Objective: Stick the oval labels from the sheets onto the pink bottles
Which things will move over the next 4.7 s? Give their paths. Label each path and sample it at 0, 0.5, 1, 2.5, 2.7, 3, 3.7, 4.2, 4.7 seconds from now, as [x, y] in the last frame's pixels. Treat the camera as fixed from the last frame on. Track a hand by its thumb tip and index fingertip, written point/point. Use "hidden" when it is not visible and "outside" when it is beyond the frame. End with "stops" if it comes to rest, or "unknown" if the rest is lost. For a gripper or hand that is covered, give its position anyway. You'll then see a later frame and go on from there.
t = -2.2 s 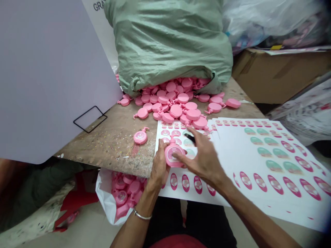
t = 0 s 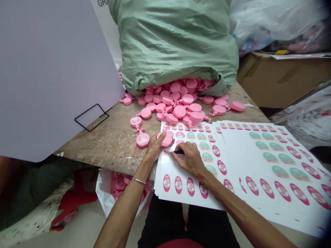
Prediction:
round pink bottle: [165, 139] [175, 147] [177, 148] [177, 162] [150, 148] [146, 139] stops
round pink bottle: [197, 117] [197, 117] [197, 117] [197, 117] [197, 117] [196, 113] [180, 143] [173, 144] [173, 144]
small black blade tool: [178, 152] [194, 143] [195, 145] [196, 136] [210, 124] [199, 114] [201, 142] [190, 141] [190, 141]
left hand: [168, 132]/[169, 134] [166, 135]/[177, 135] [166, 135]/[180, 137] [182, 163]/[181, 151] [155, 146]/[153, 142] [160, 140]/[157, 134] [182, 135]/[181, 137] [176, 136]/[175, 139] [175, 136]/[175, 138]
right hand: [172, 152]/[177, 153] [185, 142]/[183, 139] [187, 145]/[185, 142] [184, 144]/[190, 127] [199, 127]/[204, 122] [201, 119]/[201, 113] [203, 140]/[202, 142] [191, 140]/[191, 142] [191, 141]/[191, 144]

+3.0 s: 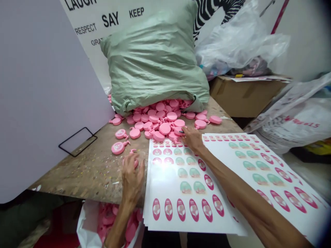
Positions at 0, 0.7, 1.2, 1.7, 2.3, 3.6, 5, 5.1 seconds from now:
round pink bottle: [133, 161] [117, 158] stops
round pink bottle: [179, 131] [165, 163] [160, 164] [160, 164] [158, 163] [163, 166] [129, 168] [129, 168]
round pink bottle: hidden [174, 138] [174, 138] [174, 138] [174, 138] [174, 138] [163, 182] [154, 178]
small black blade tool: [182, 132] [186, 159] [177, 158] [176, 159] [177, 161] [180, 164] [178, 165] [173, 158]
left hand: [145, 162]/[143, 156] [166, 155]/[166, 156] [161, 156]/[162, 158] [161, 156]/[161, 158] [158, 156]/[159, 157] [152, 157]/[165, 154] [164, 174]/[167, 169] [157, 168]/[160, 167]
right hand: [184, 136]/[183, 130] [187, 156]/[187, 158] [177, 157]/[177, 160] [177, 159]/[177, 161] [172, 161]/[177, 162] [172, 164]/[169, 161] [171, 167]/[176, 173] [167, 159]/[168, 163]

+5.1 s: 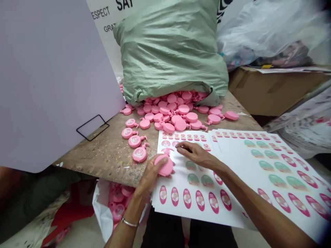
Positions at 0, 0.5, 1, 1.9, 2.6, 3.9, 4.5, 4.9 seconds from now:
round pink bottle: [163, 165] [158, 158] [157, 157] [156, 160] [168, 164] [143, 151] [141, 154] [141, 154]
round pink bottle: [169, 127] [169, 127] [169, 127] [169, 127] [169, 127] [167, 127] [162, 151] [170, 150]
small black blade tool: [184, 148] [174, 149] [175, 149] [178, 139] [186, 160] [168, 130] [188, 140] [184, 142]
left hand: [167, 156]/[169, 156] [158, 151]/[160, 149] [158, 151]/[160, 149] [157, 152]/[157, 150] [155, 150]/[170, 150] [146, 148]/[144, 143] [166, 145]/[165, 144] [172, 141]/[171, 144]
right hand: [178, 149]/[178, 153] [173, 149]/[174, 151] [173, 149]/[175, 151] [172, 138]/[175, 142] [177, 160]/[174, 155] [168, 132]/[171, 127] [185, 139]/[185, 143] [184, 142]/[185, 144]

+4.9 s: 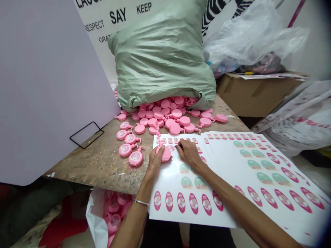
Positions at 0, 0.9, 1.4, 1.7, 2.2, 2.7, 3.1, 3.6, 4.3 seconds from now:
round pink bottle: [164, 154] [164, 154] [163, 154] [163, 153] [167, 158] [166, 159] [167, 158] [165, 161] [139, 161]
round pink bottle: [175, 129] [175, 129] [175, 129] [175, 129] [175, 129] [175, 129] [175, 129] [175, 129] [163, 156]
small black blade tool: [178, 145] [179, 145] [180, 143] [180, 144] [182, 152] [181, 155] [181, 154] [172, 146] [164, 150]
left hand: [166, 145]/[166, 147] [166, 146]/[166, 147] [164, 145]/[165, 148] [163, 145]/[164, 147] [155, 145]/[167, 146] [154, 146]/[168, 147] [158, 146]/[168, 148] [160, 154]/[161, 154] [156, 152]/[159, 152]
right hand: [178, 146]/[179, 147] [176, 145]/[178, 146] [176, 143]/[178, 144] [174, 142]/[179, 144] [173, 152]/[171, 150] [173, 154]/[170, 152] [172, 154]/[171, 152] [163, 152]/[170, 140] [167, 159]/[161, 145]

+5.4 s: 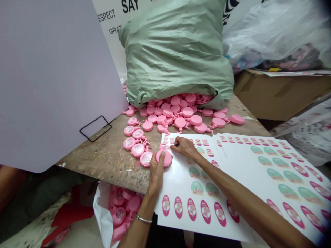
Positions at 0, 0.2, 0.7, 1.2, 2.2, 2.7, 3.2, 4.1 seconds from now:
round pink bottle: [164, 158] [164, 158] [170, 160] [177, 164] [175, 163] [176, 162] [176, 163] [148, 150]
round pink bottle: [201, 128] [201, 128] [201, 128] [201, 128] [201, 128] [201, 128] [201, 128] [207, 130]
small black blade tool: [174, 145] [173, 141] [189, 148] [196, 160] [193, 158] [193, 158] [183, 148] [210, 130]
left hand: [164, 152]/[163, 150] [164, 152]/[163, 151] [162, 151]/[169, 150] [168, 153]/[177, 152] stops
right hand: [172, 146]/[176, 146] [168, 143]/[176, 144] [180, 147]/[177, 148] [185, 160]/[182, 158] [184, 159]/[180, 156] [183, 159]/[181, 156] [174, 156]/[183, 137] [203, 129]/[208, 130]

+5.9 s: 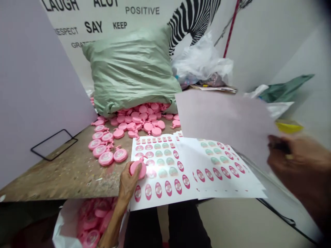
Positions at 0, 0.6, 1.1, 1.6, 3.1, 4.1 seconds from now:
round pink bottle: [106, 158] [106, 158] [106, 158] [106, 158] [63, 206] hidden
round pink bottle: [121, 155] [121, 155] [121, 155] [121, 155] [89, 184] hidden
round pink bottle: [138, 169] [145, 171] [149, 170] stops
small black blade tool: [279, 144] [233, 215] hidden hidden [158, 165] [175, 156]
white sheet of oval labels: [228, 124] [205, 171] [201, 155] stops
left hand: [141, 163]/[138, 163] [146, 164]/[146, 164] [145, 165]/[145, 166] [85, 144]/[90, 145] [52, 194]/[60, 192] [90, 224]/[87, 219]
right hand: [266, 141]/[261, 136] [247, 206]/[226, 199] unknown

